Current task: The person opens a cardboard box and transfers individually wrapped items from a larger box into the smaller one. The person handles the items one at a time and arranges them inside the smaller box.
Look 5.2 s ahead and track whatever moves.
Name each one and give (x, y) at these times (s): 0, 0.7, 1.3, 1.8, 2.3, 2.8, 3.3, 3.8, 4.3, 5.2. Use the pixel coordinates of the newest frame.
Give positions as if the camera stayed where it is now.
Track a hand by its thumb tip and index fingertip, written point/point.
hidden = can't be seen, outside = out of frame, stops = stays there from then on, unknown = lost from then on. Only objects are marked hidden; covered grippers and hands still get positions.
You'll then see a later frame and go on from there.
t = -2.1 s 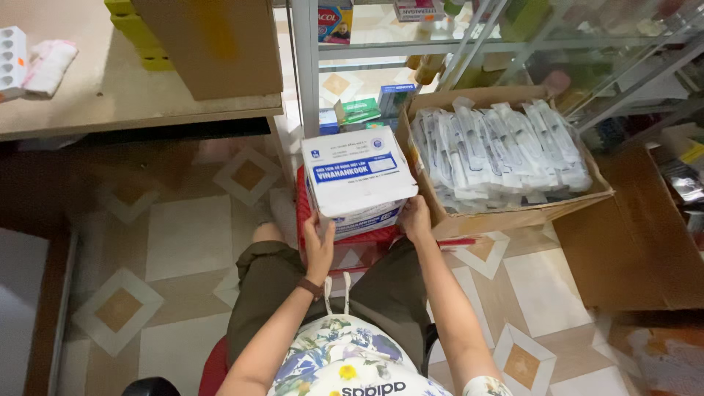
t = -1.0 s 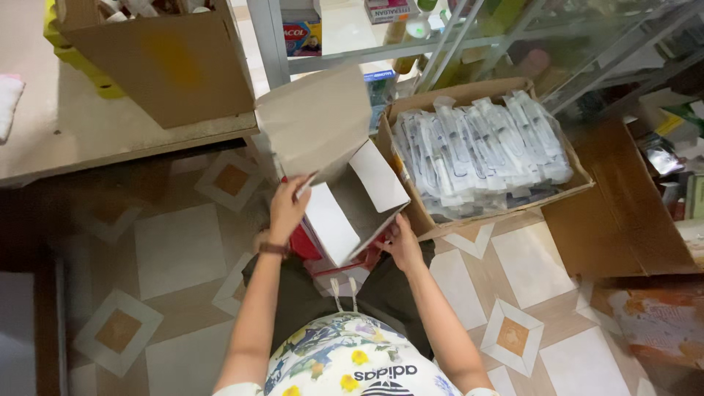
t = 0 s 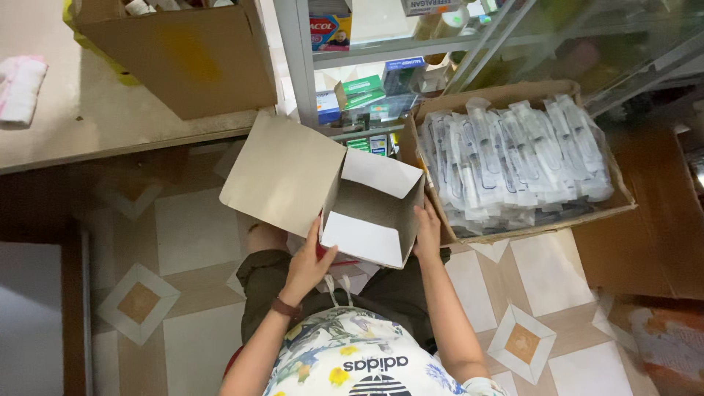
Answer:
small white cardboard box: (368, 207) (375, 204) (371, 195) (369, 193) (370, 194) (365, 201) (361, 201) (358, 192) (347, 195) (363, 190)
large brown box of wrapped syringes: (515, 162) (515, 162) (515, 162) (515, 162) (515, 162) (515, 162) (502, 167) (504, 172) (506, 176) (505, 179)
left hand: (334, 250)/(315, 219) (335, 250)/(327, 231) (369, 203)/(367, 201) (367, 187)/(381, 167) (334, 159)/(347, 136) (331, 156)/(344, 144) (353, 168)/(355, 145) (401, 266)/(410, 232) (397, 252)/(405, 242) (385, 256)/(393, 227)
right hand: (419, 209)/(421, 196) (422, 206)/(427, 173) (376, 221)/(380, 215) (370, 228)/(374, 217) (392, 231)/(391, 206) (387, 294)/(380, 272) (461, 251)/(472, 231) (454, 249)/(461, 240) (442, 252)/(448, 239) (523, 174)/(547, 158)

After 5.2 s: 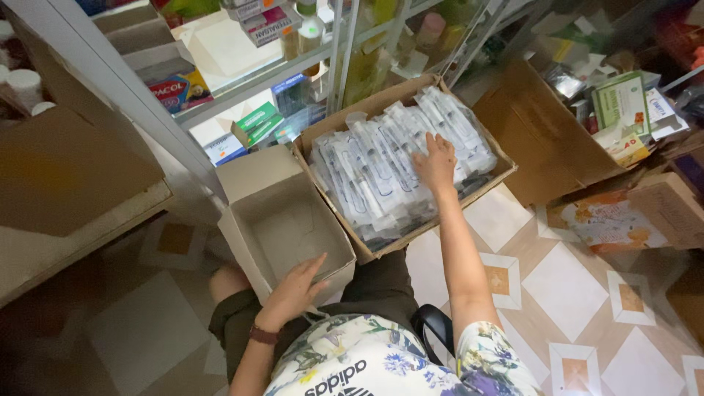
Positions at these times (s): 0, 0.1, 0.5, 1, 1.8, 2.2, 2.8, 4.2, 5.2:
small white cardboard box: (286, 228) (284, 227) (279, 231) (275, 240) stops
wrapped syringe: (416, 143) (415, 141) (408, 136) (320, 194) (259, 261) (255, 255) stops
wrapped syringe: hidden hidden hidden hidden hidden hidden hidden (292, 213) (283, 247)
left hand: (326, 285)/(323, 254) (328, 281)/(325, 252) (331, 274)/(330, 247) (301, 230)/(296, 210) (266, 233)/(245, 215) (298, 246)/(297, 244) (306, 250)/(300, 232) (309, 223)/(315, 213) (252, 243)/(240, 226)
right hand: (416, 154)/(429, 133) (410, 153)/(426, 130) (421, 148)/(421, 138) (352, 213)/(346, 202) (327, 242)/(319, 233) (324, 246)/(317, 238) (365, 206)/(360, 194) (320, 262)/(315, 254) (306, 251)/(295, 237)

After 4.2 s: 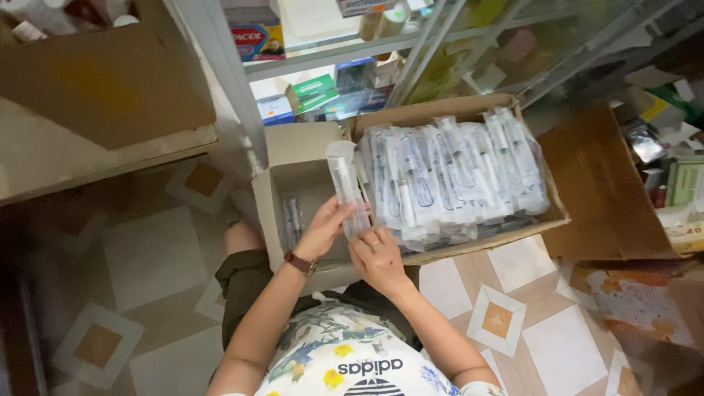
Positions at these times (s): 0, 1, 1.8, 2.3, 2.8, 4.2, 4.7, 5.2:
wrapped syringe: (349, 192) (323, 220) (307, 233) (309, 226) (303, 223) stops
wrapped syringe: hidden hidden hidden hidden hidden (375, 197) (322, 213) (325, 224)
left hand: (351, 205)/(358, 196) (288, 207)/(282, 187) (317, 205)/(317, 194) (311, 208)/(307, 200) (344, 202)/(337, 188) (368, 191)/(356, 184) (325, 201)/(318, 192) (314, 215)/(316, 205)
right hand: (353, 247)/(351, 238) (335, 229)/(328, 212) (332, 246)/(326, 228) (395, 225)/(390, 206) (439, 198)/(438, 191) (393, 211)/(388, 213) (382, 212)/(376, 207) (380, 212)/(374, 209)

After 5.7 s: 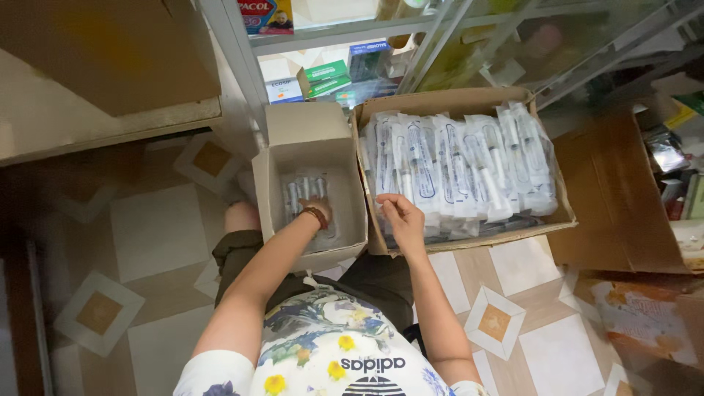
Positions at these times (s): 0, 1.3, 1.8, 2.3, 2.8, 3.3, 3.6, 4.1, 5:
wrapped syringe: hidden (487, 168) (486, 143) (365, 199) (331, 190) (330, 209) stops
wrapped syringe: hidden hidden hidden hidden hidden hidden hidden (444, 168) (425, 150)
left hand: (328, 224)/(330, 205) (387, 229)/(370, 186) (393, 226)/(377, 183) (385, 224)/(392, 215) (338, 174)/(326, 166) (333, 208)/(334, 204) (339, 208)/(338, 206) (378, 208)/(380, 191) (387, 200)/(389, 181)
right hand: (386, 203)/(381, 199) (455, 195)/(477, 179) (486, 194)/(493, 184) (408, 223)/(407, 202) (413, 197)/(414, 183) (417, 199)/(414, 190) (425, 197)/(424, 188) (409, 203)/(428, 184) (439, 199)/(440, 189)

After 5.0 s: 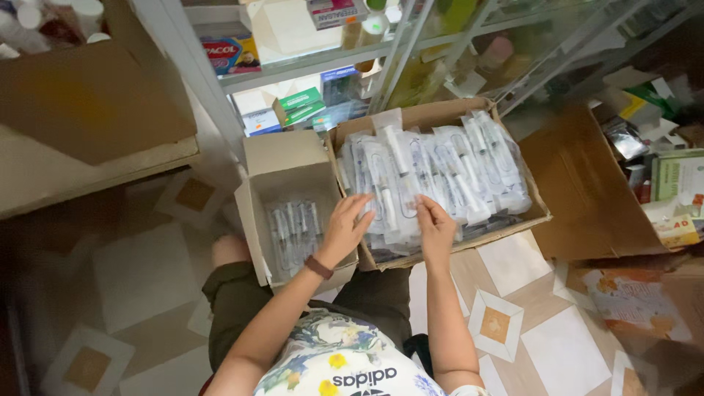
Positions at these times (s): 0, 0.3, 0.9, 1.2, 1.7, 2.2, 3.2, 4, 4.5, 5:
wrapped syringe: (400, 163) (361, 188) (312, 216) (326, 222) (325, 230) (327, 229) (330, 224) (330, 224) hidden hidden
wrapped syringe: hidden hidden hidden hidden hidden hidden (501, 156) (448, 156) (349, 205) (325, 208)
left hand: (370, 214)/(369, 196) (356, 191)/(353, 173) (318, 211)/(305, 195) (324, 220)/(317, 210) (326, 250)/(328, 239) (340, 204)/(335, 188) (390, 246)/(389, 218) (385, 236)/(388, 220) (344, 217)/(348, 199) (329, 215)/(324, 208)
right hand: (420, 208)/(420, 198) (391, 218)/(387, 209) (391, 211)/(385, 204) (390, 212)/(385, 205) (388, 213)/(383, 206) (392, 209)/(386, 202) (494, 159)/(508, 144) (462, 183)/(464, 176) (374, 202)/(366, 189) (386, 220)/(383, 208)

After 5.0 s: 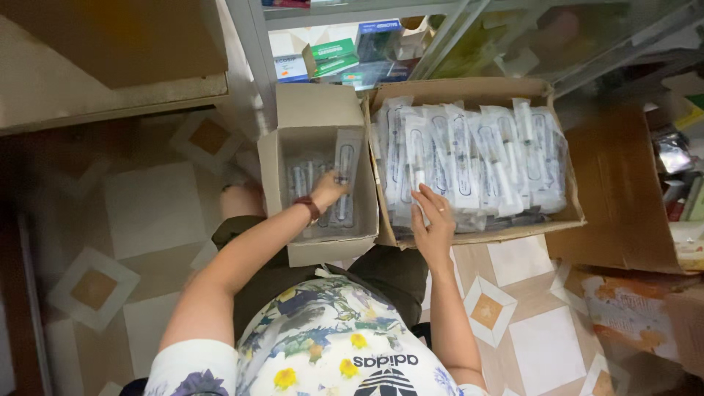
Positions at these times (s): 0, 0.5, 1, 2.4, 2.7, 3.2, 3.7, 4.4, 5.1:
wrapped syringe: (345, 178) (345, 197) (344, 201) hidden hidden hidden hidden hidden hidden
wrapped syringe: hidden hidden hidden (377, 166) (331, 146) (347, 188) (349, 206) (358, 212) hidden
left hand: (350, 187)/(345, 177) (355, 199)/(352, 200) (357, 184)/(349, 183) (392, 193)/(393, 186) (346, 175)/(342, 163) (340, 198)/(336, 188) (334, 219)/(331, 219) (373, 185)/(370, 179) (394, 218)/(387, 174)
right hand: (415, 205)/(415, 192) (415, 204)/(413, 193) (426, 203)/(424, 194) (395, 229)/(416, 199) (415, 207)/(426, 188) (412, 209)/(413, 199) (411, 210)/(411, 201) (421, 205)/(421, 195) (400, 189)/(418, 160)

